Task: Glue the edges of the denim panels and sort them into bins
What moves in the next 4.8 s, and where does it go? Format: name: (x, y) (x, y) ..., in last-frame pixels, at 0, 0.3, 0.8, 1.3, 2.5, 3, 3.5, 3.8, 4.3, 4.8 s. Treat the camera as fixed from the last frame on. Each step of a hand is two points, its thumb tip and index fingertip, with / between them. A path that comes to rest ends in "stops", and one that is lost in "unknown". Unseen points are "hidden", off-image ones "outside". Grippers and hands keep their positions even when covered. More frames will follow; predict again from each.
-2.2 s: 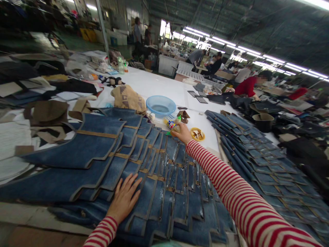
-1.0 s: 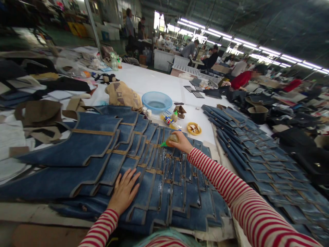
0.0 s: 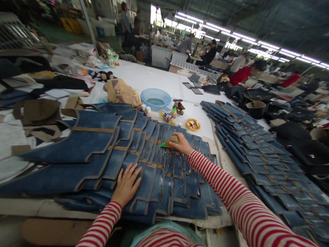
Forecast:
amber glue bottle with green nozzle: (172, 142) (172, 151) (172, 156) (171, 162) (169, 189) (166, 196) (169, 186) (170, 171) (169, 162) (170, 148)
right hand: (171, 143)/(172, 135) (171, 151)/(172, 143) (172, 157)/(173, 149) (172, 163)/(173, 153) (169, 196)/(168, 180) (166, 205)/(164, 186) (169, 193)/(168, 177) (169, 177)/(170, 164) (169, 168)/(170, 156) (168, 152)/(169, 143)

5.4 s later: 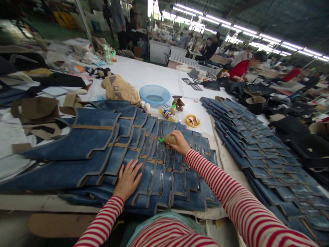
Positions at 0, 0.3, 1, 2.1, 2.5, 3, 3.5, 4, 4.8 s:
amber glue bottle with green nozzle: (170, 139) (169, 140) (166, 154) (167, 138) (167, 134) (168, 128) (169, 119) (168, 118) (166, 130)
right hand: (169, 144)/(170, 135) (168, 144)/(169, 135) (166, 157)/(166, 147) (166, 143)/(165, 134) (166, 138)/(166, 130) (166, 131)/(167, 124) (166, 122)/(168, 115) (166, 120)/(168, 114) (165, 129)/(166, 123)

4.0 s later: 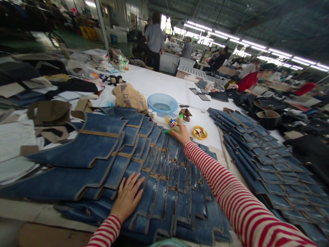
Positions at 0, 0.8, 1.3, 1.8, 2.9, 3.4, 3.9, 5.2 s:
amber glue bottle with green nozzle: (175, 130) (173, 142) (174, 145) (172, 151) (170, 175) (157, 202) (155, 205) (165, 172)
right hand: (173, 132)/(176, 125) (172, 141)/(173, 135) (173, 146)/(175, 138) (171, 154)/(172, 146) (171, 175)/(171, 165) (157, 207)/(156, 190) (154, 214)/(153, 194) (164, 177)/(166, 166)

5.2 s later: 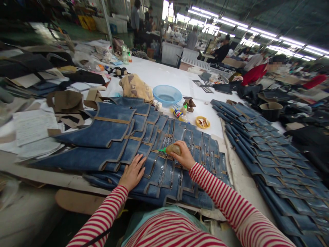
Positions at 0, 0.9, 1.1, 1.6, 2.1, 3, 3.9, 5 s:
amber glue bottle with green nozzle: (173, 150) (175, 136) (176, 133) (176, 135) (172, 143) (171, 145) (163, 169) (168, 145)
right hand: (172, 154)/(173, 145) (174, 138)/(175, 131) (174, 136)/(176, 129) (174, 137)/(177, 130) (171, 141)/(173, 136) (170, 145)/(172, 140) (163, 176)/(161, 163) (167, 148)/(168, 140)

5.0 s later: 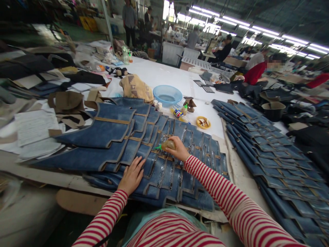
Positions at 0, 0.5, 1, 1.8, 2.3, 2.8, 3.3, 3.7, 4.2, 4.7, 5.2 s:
amber glue bottle with green nozzle: (168, 145) (169, 141) (171, 135) (174, 128) (175, 122) (177, 116) (177, 115) (174, 121) (172, 124) (170, 129) (170, 133)
right hand: (166, 149)/(168, 140) (167, 145)/(168, 137) (170, 140)/(170, 133) (172, 131)/(173, 124) (172, 124)/(175, 118) (174, 118)/(178, 112) (174, 116)/(177, 111) (172, 120)/(175, 116) (170, 124)/(172, 119) (169, 132)/(169, 124) (169, 134)/(170, 128)

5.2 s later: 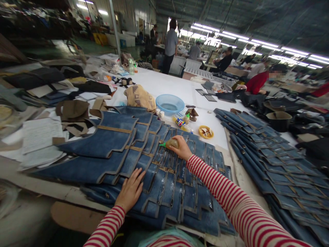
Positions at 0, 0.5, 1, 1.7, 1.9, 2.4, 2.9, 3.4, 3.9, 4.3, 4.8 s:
amber glue bottle with green nozzle: (172, 144) (170, 149) (168, 158) (160, 171) (156, 178) (158, 173) (163, 162) (164, 159) (166, 153) (167, 145) (169, 139)
left hand: (140, 183)/(145, 172) (140, 184)/(145, 172) (141, 184)/(145, 172) (138, 189)/(139, 176) stops
right hand: (170, 146)/(171, 139) (168, 152)/(170, 144) (168, 157)/(170, 150) (159, 176)/(160, 165) (156, 184)/(156, 171) (158, 180)/(155, 168) (162, 167)/(162, 157) (163, 163)/(164, 153) (164, 157)/(164, 149) (166, 150)/(165, 142) (167, 143)/(168, 135)

